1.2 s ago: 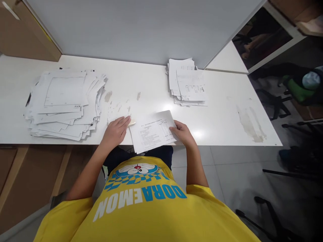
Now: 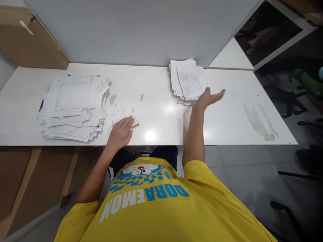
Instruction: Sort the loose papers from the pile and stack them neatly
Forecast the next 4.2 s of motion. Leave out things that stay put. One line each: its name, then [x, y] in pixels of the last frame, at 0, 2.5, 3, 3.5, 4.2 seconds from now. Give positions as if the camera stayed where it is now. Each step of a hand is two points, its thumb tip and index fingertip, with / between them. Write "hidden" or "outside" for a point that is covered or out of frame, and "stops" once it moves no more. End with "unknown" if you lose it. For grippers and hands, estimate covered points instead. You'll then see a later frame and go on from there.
white paper with thin border: [73, 96] [128, 115] [163, 124] [166, 121] [163, 124]
left hand: [131, 131]/[135, 119] [122, 116]/[125, 108] [154, 137]/[165, 136] [132, 126]/[137, 118] [133, 127]/[135, 120]
right hand: [208, 88]/[219, 86] [166, 114]/[158, 115] [186, 122]/[175, 119] [167, 133]/[168, 128] [165, 135]/[163, 132]

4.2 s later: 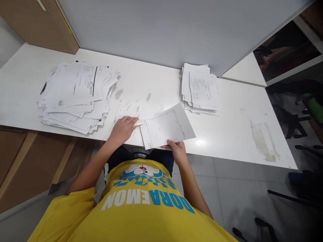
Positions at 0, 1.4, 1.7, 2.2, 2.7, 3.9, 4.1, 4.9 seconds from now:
white paper with thin border: [167, 127] [200, 90] stops
letterhead paper with dark stripe: [77, 83] [77, 83] [77, 83] [75, 85] [92, 90] [103, 101] [127, 119] [173, 126]
left hand: [136, 126]/[138, 119] [135, 126]/[138, 120] [136, 128]/[137, 122] [137, 128]/[138, 122] [137, 128]/[138, 122] [91, 123]/[114, 108] [113, 118]/[119, 104] [143, 110]/[146, 99]
right hand: [167, 139]/[165, 135] [209, 84]/[223, 74] [175, 78]/[179, 68] [98, 99]/[93, 95] [121, 96]/[114, 96] [142, 112]/[134, 108] [155, 135]/[150, 123] [166, 139]/[163, 134]

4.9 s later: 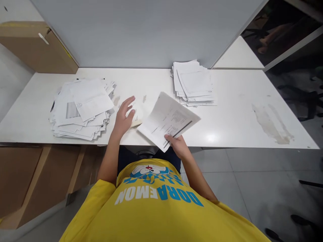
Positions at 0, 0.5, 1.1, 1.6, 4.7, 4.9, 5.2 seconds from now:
letterhead paper with dark stripe: [168, 122] [164, 127] [164, 129] [162, 131] [195, 89] stops
white paper with round logo: [92, 99] [92, 99] [92, 99] [92, 99] [101, 108] [106, 108] [138, 114]
left hand: [137, 111]/[139, 101] [138, 125]/[139, 119] [137, 125]/[142, 122] [137, 126]/[142, 123] [104, 126]/[109, 121] [106, 129]/[111, 122] [124, 134]/[131, 128]
right hand: [165, 135]/[163, 131] [162, 135]/[161, 133] [159, 137]/[157, 135] [159, 136]/[161, 129] unknown

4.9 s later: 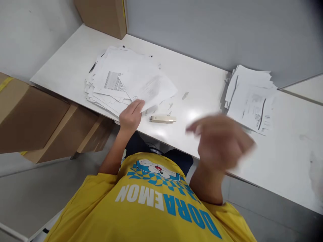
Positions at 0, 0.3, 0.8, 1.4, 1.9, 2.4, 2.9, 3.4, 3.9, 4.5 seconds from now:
white paper with round logo: [149, 86] [181, 107] [199, 114] [239, 124] [227, 131] [211, 128] [211, 126] [204, 125] stops
cream stapler: [163, 119] [163, 119] [163, 119] [163, 119] [163, 119] [167, 115] stops
left hand: [141, 109]/[147, 103] [157, 122]/[167, 119] [167, 125]/[164, 107] [193, 120]/[189, 103] [197, 124]/[197, 108] [168, 119]/[171, 111] stops
right hand: [209, 115]/[188, 117] [196, 85]/[186, 96] [210, 119]/[211, 112] [244, 134]/[238, 133] [239, 137]/[228, 141] [207, 136]/[205, 132] [207, 135]/[207, 132] [203, 135]/[201, 130] [200, 134]/[198, 127] [203, 135]/[200, 130]

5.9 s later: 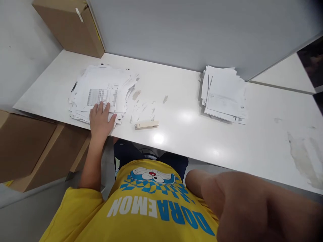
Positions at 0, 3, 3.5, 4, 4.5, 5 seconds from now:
paper with gray printed table: [102, 96] [123, 92] [189, 135] [185, 137] [187, 135] [184, 131]
left hand: [114, 114]/[108, 103] [115, 98]/[114, 96] [170, 145]/[180, 148] [171, 140]/[185, 140] [159, 125]/[166, 116] [154, 123]/[154, 116]

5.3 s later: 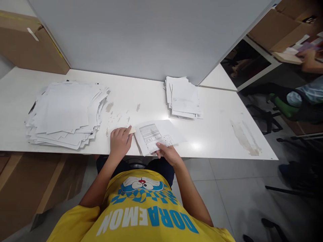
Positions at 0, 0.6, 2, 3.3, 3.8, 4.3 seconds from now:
paper with gray printed table: [156, 136] [156, 138] [185, 107] [181, 110] stops
plain white paper: [67, 108] [67, 108] [67, 108] [61, 128] [73, 122] [72, 128]
cream stapler: [129, 131] [131, 130] [123, 139] stops
left hand: [131, 134]/[132, 127] [133, 134]/[133, 130] [87, 126]/[79, 111] [32, 142]/[39, 136] [72, 139]/[55, 133] [57, 151]/[52, 147]
right hand: [157, 143]/[156, 149] [155, 145]/[155, 152] [188, 114]/[189, 107] [81, 128]/[80, 121] [79, 111]/[82, 99] [77, 123]/[77, 106]

